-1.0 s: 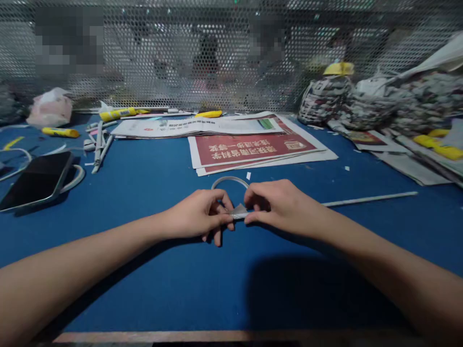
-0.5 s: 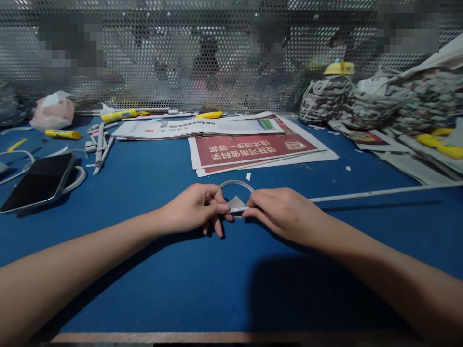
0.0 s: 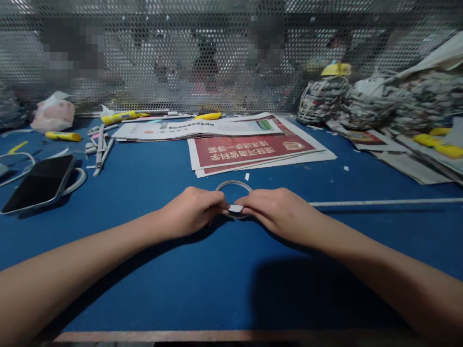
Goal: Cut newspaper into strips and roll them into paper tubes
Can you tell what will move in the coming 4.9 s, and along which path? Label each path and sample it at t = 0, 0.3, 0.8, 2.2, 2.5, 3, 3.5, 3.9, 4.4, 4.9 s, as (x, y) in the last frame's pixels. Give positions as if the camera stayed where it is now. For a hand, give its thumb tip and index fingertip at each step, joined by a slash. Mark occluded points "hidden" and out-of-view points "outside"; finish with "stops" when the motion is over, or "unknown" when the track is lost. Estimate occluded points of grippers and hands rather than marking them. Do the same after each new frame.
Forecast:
long thin rolled newspaper tube: (333, 203) (330, 207) (318, 197) (326, 188) (295, 186) (273, 183) (249, 169) (244, 166) (248, 163) (248, 164)
left hand: (221, 206)/(223, 213) (225, 214)/(224, 214) (224, 205)/(223, 209) (203, 189)/(204, 192) (212, 195)/(204, 195) (191, 180)/(191, 186) (176, 163)/(173, 166) (172, 170)/(170, 173) (175, 156)/(174, 161) (187, 166)/(176, 168)
right hand: (246, 209)/(237, 212) (246, 209)/(228, 214) (252, 208)/(228, 201) (248, 192)/(244, 189) (246, 192)/(249, 189) (253, 187)/(247, 179) (265, 173)/(266, 175) (275, 167)/(266, 171) (283, 159)/(285, 169) (277, 167)/(283, 170)

